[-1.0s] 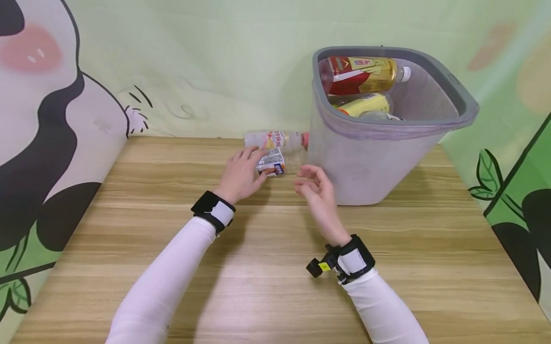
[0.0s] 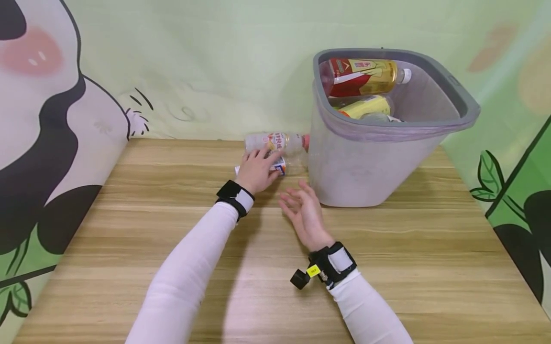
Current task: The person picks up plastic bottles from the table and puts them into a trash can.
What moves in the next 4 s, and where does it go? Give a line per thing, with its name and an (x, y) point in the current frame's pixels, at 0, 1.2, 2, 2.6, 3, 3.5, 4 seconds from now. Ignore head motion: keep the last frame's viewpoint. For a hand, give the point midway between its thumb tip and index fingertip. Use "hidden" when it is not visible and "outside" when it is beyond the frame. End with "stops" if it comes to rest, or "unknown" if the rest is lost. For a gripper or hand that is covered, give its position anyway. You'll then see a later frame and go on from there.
clear bottle with blue and white label: (279, 165) (268, 165) (283, 164) (291, 170) (292, 169) (299, 161) (332, 99)
left hand: (278, 163) (261, 166) (271, 160) (276, 165) (269, 164) (265, 164) (263, 164)
right hand: (292, 186) (295, 177) (294, 167) (294, 170) (293, 171) (300, 167) (334, 120)

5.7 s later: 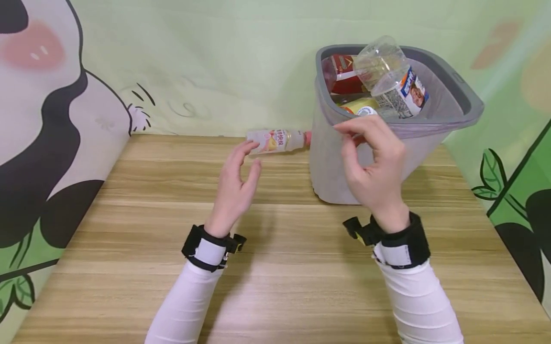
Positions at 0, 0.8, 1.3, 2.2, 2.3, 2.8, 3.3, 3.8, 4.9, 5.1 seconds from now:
white bottle with pink cap: (278, 140) (278, 140) (278, 140) (280, 141) (279, 140) (276, 151) (267, 161) (269, 156) (282, 168) (280, 168)
left hand: (257, 154) (251, 162) (254, 164) (269, 146) (269, 146) (264, 156) (254, 167) (257, 164) (262, 171) (260, 166)
right hand: (334, 134) (295, 173) (283, 178) (285, 177) (284, 176) (284, 176) (285, 176) (287, 173) (282, 171) (282, 172)

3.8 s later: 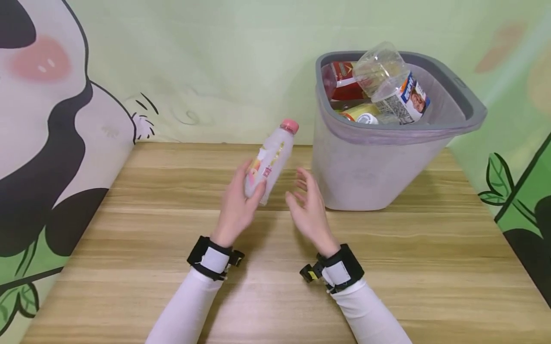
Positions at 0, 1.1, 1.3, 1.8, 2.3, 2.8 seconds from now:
white bottle with pink cap: (269, 162) (282, 174) (280, 175) (281, 159) (312, 79) (393, 37)
right hand: (288, 179) (283, 178) (282, 178) (283, 169) (314, 107) (398, 40)

